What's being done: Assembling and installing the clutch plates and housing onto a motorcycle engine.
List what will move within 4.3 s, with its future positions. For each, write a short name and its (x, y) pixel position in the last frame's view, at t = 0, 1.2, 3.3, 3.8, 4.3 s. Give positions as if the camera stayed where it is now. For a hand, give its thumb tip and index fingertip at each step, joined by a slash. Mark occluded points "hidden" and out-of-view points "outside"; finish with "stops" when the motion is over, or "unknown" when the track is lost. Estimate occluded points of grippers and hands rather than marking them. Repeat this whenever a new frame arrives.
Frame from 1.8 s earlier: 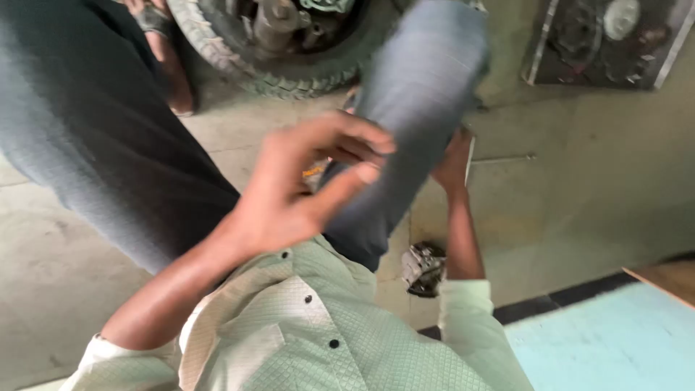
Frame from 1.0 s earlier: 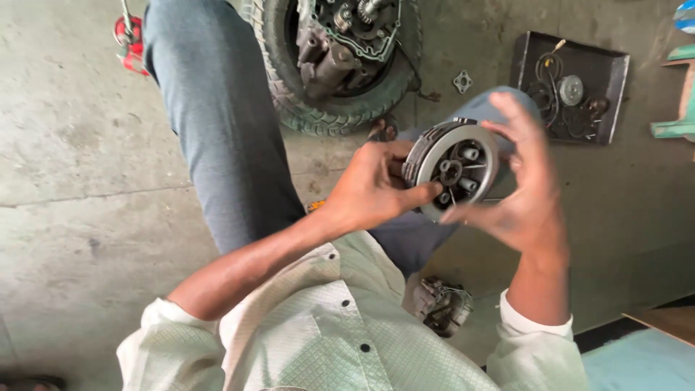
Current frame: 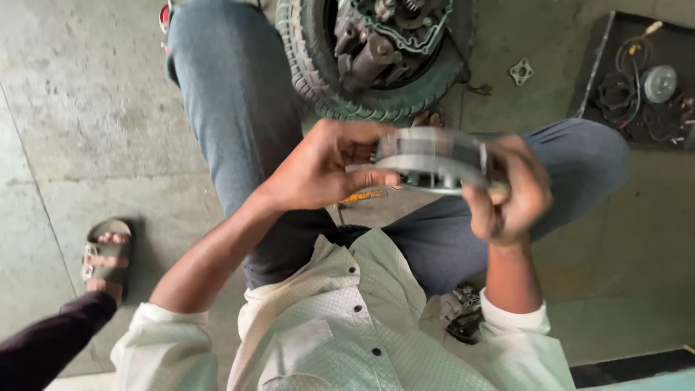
round clutch plate and hub assembly: (434, 160) (443, 144) hidden outside outside
left hand: (393, 179)/(412, 140) (417, 178)/(403, 161) unknown
right hand: (471, 177)/(482, 141) (497, 146)/(483, 123) unknown

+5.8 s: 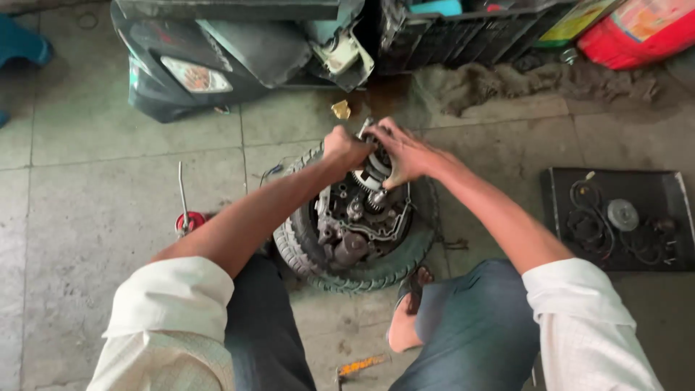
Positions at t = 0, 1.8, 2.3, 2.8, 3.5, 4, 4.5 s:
round clutch plate and hub assembly: (376, 155) hidden (382, 131) (383, 135) (394, 128) (392, 122) (392, 119)
left hand: (376, 144)/(355, 142) (369, 212)/(354, 211) (368, 151)/(362, 135) (384, 131)/(368, 132) (381, 124)/(360, 122) (352, 134)/(370, 122) (349, 136)/(370, 121)

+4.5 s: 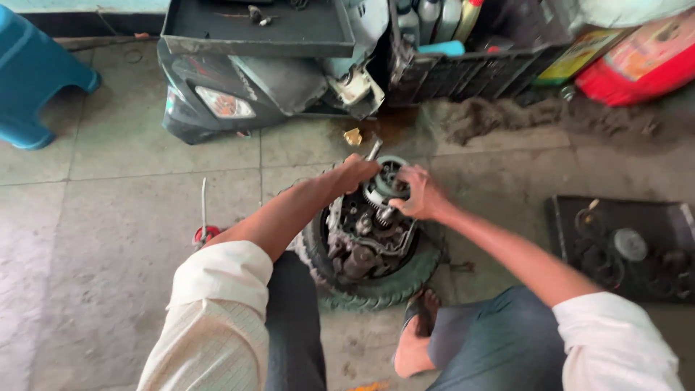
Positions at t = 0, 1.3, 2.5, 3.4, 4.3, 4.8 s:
left hand: (349, 190)/(370, 176) (359, 187)/(374, 179) (359, 191)/(375, 173) (362, 193)/(377, 174) (376, 165)/(370, 169) (370, 162)/(362, 165)
right hand: (393, 203)/(398, 178) (385, 208)/(381, 185) (383, 203)/(377, 182) (389, 203)/(379, 183) (427, 192)/(431, 190) (399, 198)/(402, 195)

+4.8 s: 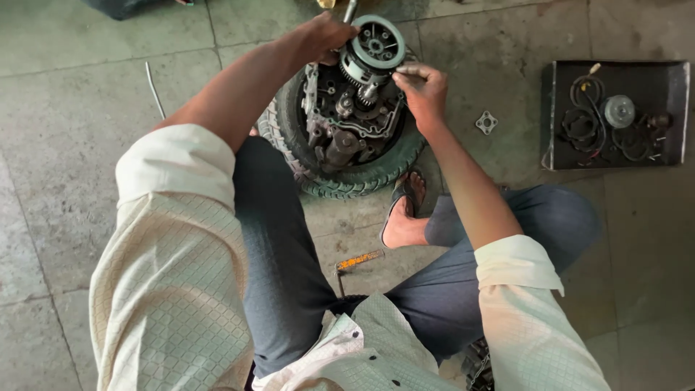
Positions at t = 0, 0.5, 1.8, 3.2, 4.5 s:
right hand: (394, 77)/(397, 72) (386, 74)/(393, 71) (384, 81)/(391, 78) (387, 63)/(398, 64) (350, 67)/(356, 44)

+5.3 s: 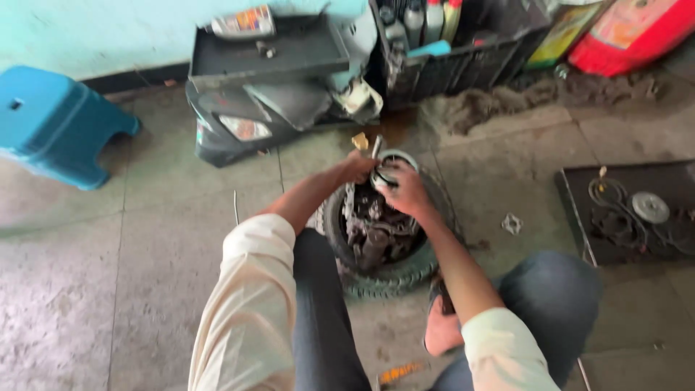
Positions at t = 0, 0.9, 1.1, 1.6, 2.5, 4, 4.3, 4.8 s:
left hand: (381, 159)/(372, 165) (383, 164)/(369, 167) (385, 172)/(371, 170) (387, 167)/(375, 174) (385, 169)/(372, 178) (381, 167)/(375, 155) (387, 168)/(384, 154) (389, 166)/(388, 160)
right hand: (379, 189)/(380, 172) (402, 189)/(398, 161) (396, 194)/(399, 170) (398, 192)/(406, 165) (406, 158)/(408, 160) (393, 170)/(395, 158) (399, 167)/(398, 163) (404, 168)/(403, 164)

